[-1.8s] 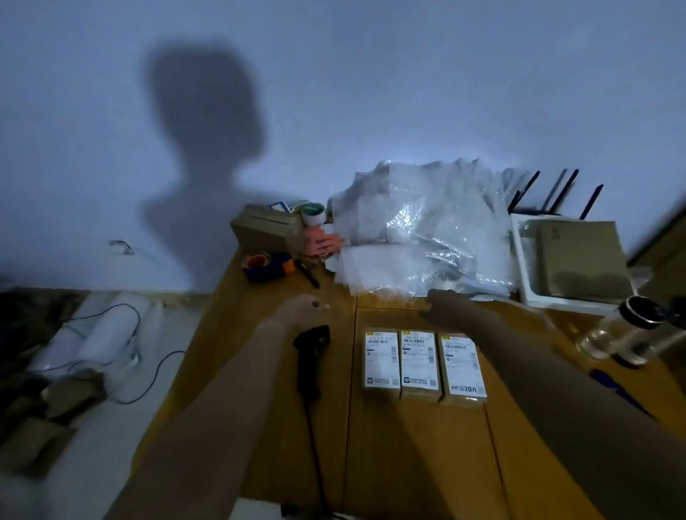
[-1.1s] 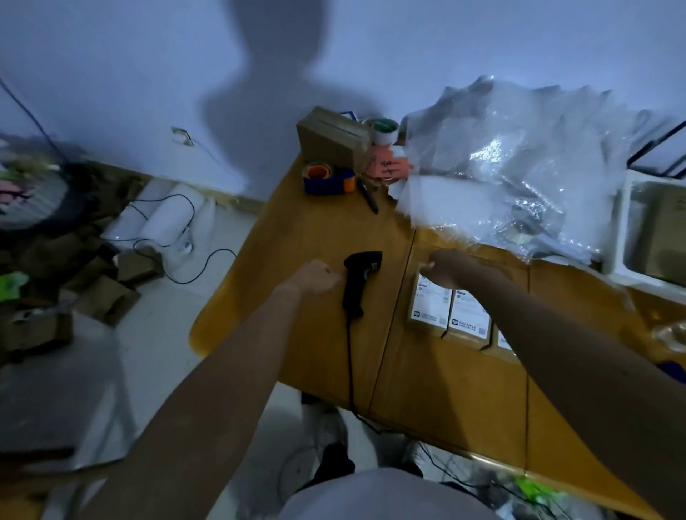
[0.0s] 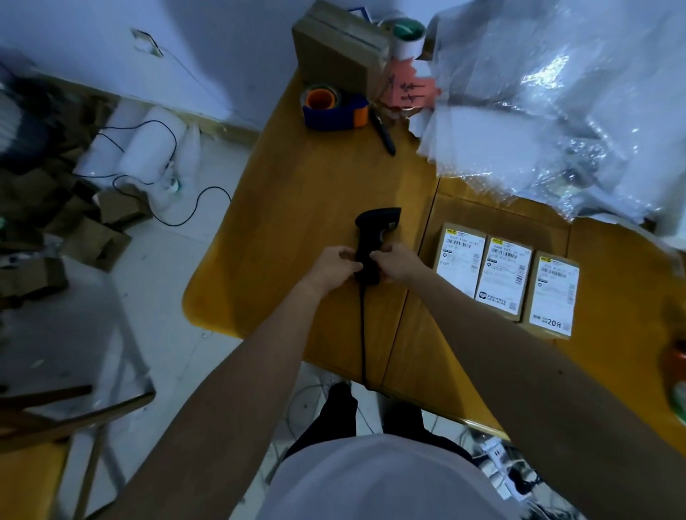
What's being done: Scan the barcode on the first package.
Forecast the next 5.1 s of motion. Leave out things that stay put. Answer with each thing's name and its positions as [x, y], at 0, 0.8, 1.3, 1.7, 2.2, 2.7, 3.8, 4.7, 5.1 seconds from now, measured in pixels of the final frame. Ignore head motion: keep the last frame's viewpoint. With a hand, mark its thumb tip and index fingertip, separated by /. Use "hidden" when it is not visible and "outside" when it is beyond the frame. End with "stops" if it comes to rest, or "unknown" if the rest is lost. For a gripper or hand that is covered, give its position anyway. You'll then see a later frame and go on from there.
black corded barcode scanner: [371, 239] [391, 231] [433, 193] [443, 227] [416, 251] [413, 250] [373, 261] [439, 218] [477, 243]
small cardboard package with white label: [459, 263] [459, 263] [459, 263] [459, 263] [459, 263] [459, 263] [413, 264] [492, 224] [535, 250]
left hand: [360, 264]/[356, 256] [394, 228]/[387, 248] [463, 199]/[463, 210] [472, 217]/[470, 240] [435, 258]/[435, 263] [434, 258]/[427, 259] [391, 264]/[389, 267] [467, 222]/[467, 229] [505, 247]/[510, 259]
right hand: [372, 253]/[376, 262] [391, 253]/[387, 253] [440, 213]/[426, 211] [460, 241]/[442, 244] [480, 267]/[478, 257] [477, 269]/[472, 269] [434, 285]/[428, 282] [496, 250]/[498, 243] [547, 269]/[528, 262]

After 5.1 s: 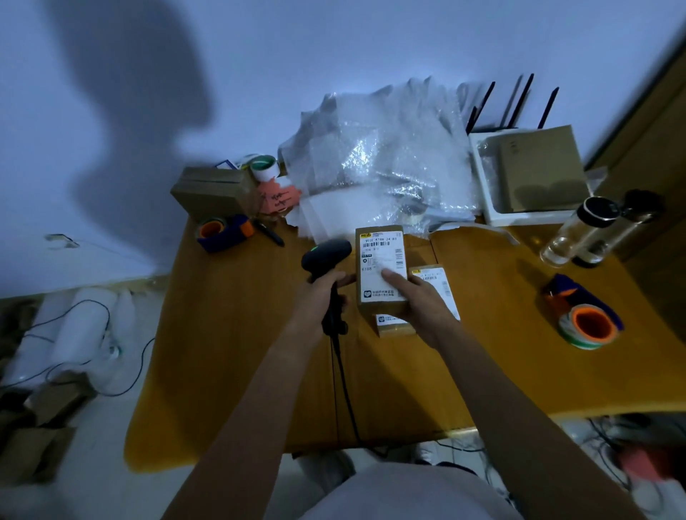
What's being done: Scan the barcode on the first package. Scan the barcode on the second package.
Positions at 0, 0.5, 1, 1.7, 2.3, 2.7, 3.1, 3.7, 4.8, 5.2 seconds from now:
black corded barcode scanner: [329, 279] [340, 308] [339, 321] [352, 327] [351, 326] [350, 325] [346, 322] [308, 311] [281, 321] [281, 328]
small cardboard package with white label: [382, 267] [397, 305] [400, 307] [419, 301] [417, 295] [416, 296] [412, 299] [379, 288] [339, 310] [326, 299]
left hand: [346, 274]/[352, 280] [361, 307]/[358, 308] [358, 320]/[359, 326] [377, 326]/[371, 335] [376, 326]/[371, 335] [376, 325]/[369, 334] [369, 319]/[364, 330] [331, 309]/[329, 317] [302, 312]/[301, 320] [300, 320]/[301, 330]
right hand: [382, 275]/[380, 277] [385, 319]/[395, 311] [392, 322]/[410, 305] [404, 316]/[428, 304] [402, 309]/[424, 298] [401, 310]/[422, 298] [400, 313]/[420, 302] [379, 305]/[387, 299] [344, 331]/[351, 332] [334, 318]/[339, 321]

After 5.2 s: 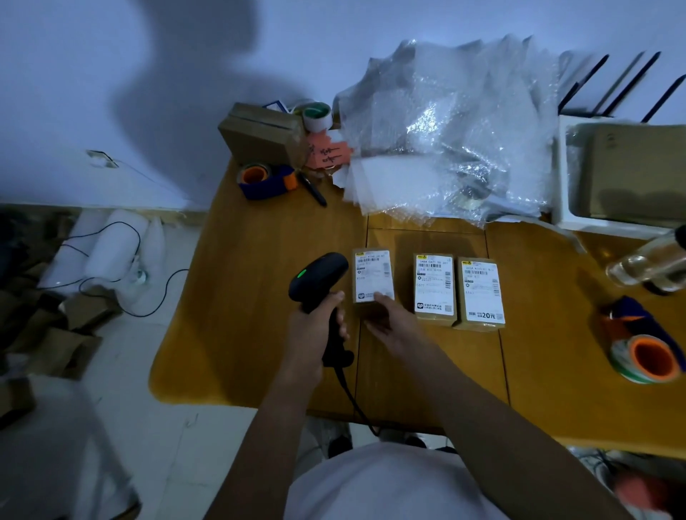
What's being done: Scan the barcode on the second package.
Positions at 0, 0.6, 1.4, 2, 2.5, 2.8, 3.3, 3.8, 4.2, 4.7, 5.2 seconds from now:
black corded barcode scanner: [324, 300] [322, 307] [357, 307] [355, 310] [359, 312] [361, 314] [362, 316] [370, 290] [379, 238] [400, 227] [398, 250]
small cardboard package with white label: [373, 278] [386, 279] [392, 287] stops
small cardboard package with white label: [434, 286] [434, 286] [434, 286] [435, 285] [430, 283] [431, 283] [431, 284] [426, 283] [454, 255] [510, 232] [513, 251]
left hand: [345, 296]/[344, 307] [344, 303]/[342, 315] [379, 307]/[379, 316] [379, 310]/[377, 320] [382, 313]/[379, 322] [384, 316]/[381, 323] [384, 316]/[381, 324] [394, 293]/[390, 306] [406, 242]/[402, 252] [422, 235]/[424, 238] [423, 254]/[418, 260]
right hand: [372, 297]/[375, 300] [384, 299]/[383, 308] [427, 303]/[451, 289] [415, 299]/[458, 284] [411, 301]/[452, 279] [414, 298]/[455, 278] [412, 297]/[457, 287] [415, 299]/[430, 304] [436, 277]/[456, 270] [475, 257]/[498, 246] [474, 267]/[481, 254]

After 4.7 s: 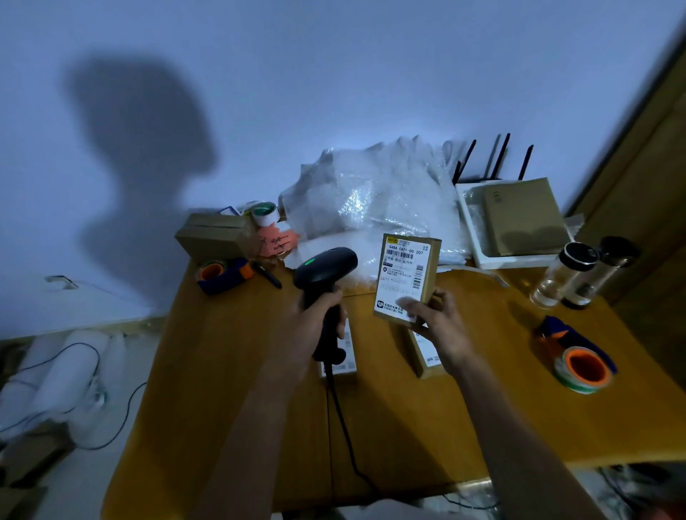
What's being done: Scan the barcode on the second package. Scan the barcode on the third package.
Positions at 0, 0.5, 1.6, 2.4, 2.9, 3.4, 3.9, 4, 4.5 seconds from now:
black corded barcode scanner: [325, 292] [329, 311] [325, 317] [310, 337] [308, 344] [306, 346] [308, 349] [309, 349] [326, 345]
small cardboard package with white label: [406, 279] [410, 293] [403, 295] [372, 332] [380, 340] [372, 341] [370, 341] [370, 342] [378, 337]
left hand: [343, 294]/[347, 296] [347, 310]/[349, 317] [350, 316]/[341, 328] [333, 335]/[329, 350] [330, 340]/[325, 353] [329, 343]/[325, 356] [330, 346]/[326, 358] [332, 345]/[325, 359] [348, 343]/[342, 355]
right hand: [399, 305]/[419, 293] [399, 314]/[407, 302] [390, 312]/[412, 290] [380, 352]/[383, 355] [387, 358]/[387, 362] [379, 362]/[390, 366] [381, 362]/[396, 360] [380, 364]/[393, 361] [394, 349]/[405, 349]

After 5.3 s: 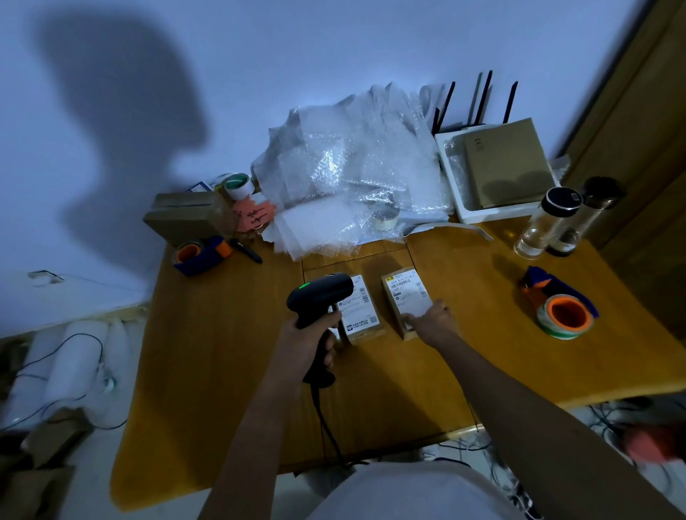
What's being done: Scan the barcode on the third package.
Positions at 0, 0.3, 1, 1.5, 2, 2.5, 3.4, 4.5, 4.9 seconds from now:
black corded barcode scanner: [318, 316] [321, 317] [315, 310] [290, 287] [283, 290] [288, 305] [292, 309] [284, 331] [283, 333]
small cardboard package with white label marked 20: [408, 300] [408, 299] [415, 306] [419, 310] [396, 302] [368, 272] [380, 277] [427, 304] [404, 299]
left hand: [342, 316]/[335, 325] [343, 318]/[337, 326] [337, 310]/[331, 317] [315, 287]/[312, 296] [305, 288]/[308, 297] [308, 303]/[312, 308] [313, 308]/[310, 322] [305, 326]/[306, 340] [304, 327]/[304, 341]
right hand: [401, 317]/[439, 304] [399, 318]/[437, 305] [405, 323]/[415, 324] [414, 326]/[424, 329] [394, 318]/[417, 308] [374, 292]/[395, 267] [375, 296]/[401, 277] [418, 318]/[450, 316] [411, 319]/[432, 306]

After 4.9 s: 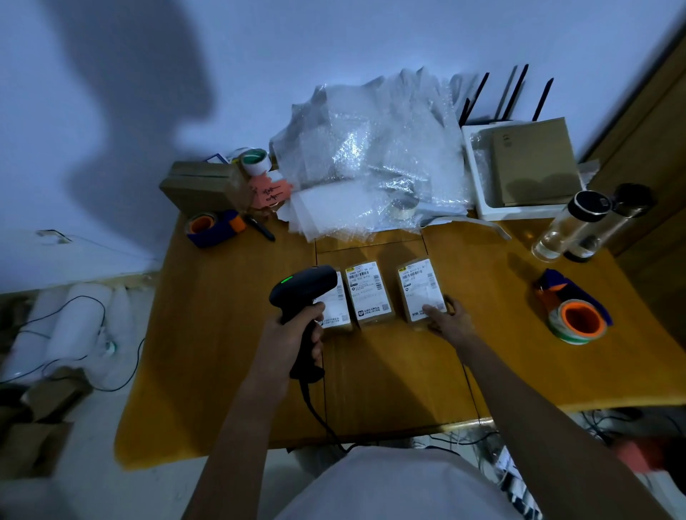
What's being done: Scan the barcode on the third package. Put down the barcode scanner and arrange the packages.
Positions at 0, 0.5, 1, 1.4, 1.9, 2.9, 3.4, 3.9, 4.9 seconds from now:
black corded barcode scanner: [303, 311] [307, 312] [309, 310] [305, 311] [279, 310] [268, 304] [260, 312] [272, 306] [277, 305]
left hand: [324, 306]/[323, 320] [327, 307]/[324, 322] [330, 306]/[327, 319] [326, 305]/[325, 319] [298, 304]/[302, 313] [280, 315]/[282, 317] [272, 327]/[268, 331] [274, 321]/[279, 323] [275, 297]/[280, 296]
right hand: [424, 310]/[445, 299] [415, 305]/[429, 303] [413, 306]/[425, 312] [414, 306]/[435, 312] [398, 293]/[400, 295] [278, 328]/[281, 325] [271, 334]/[277, 329] [283, 333]/[286, 325] [292, 323]/[293, 327]

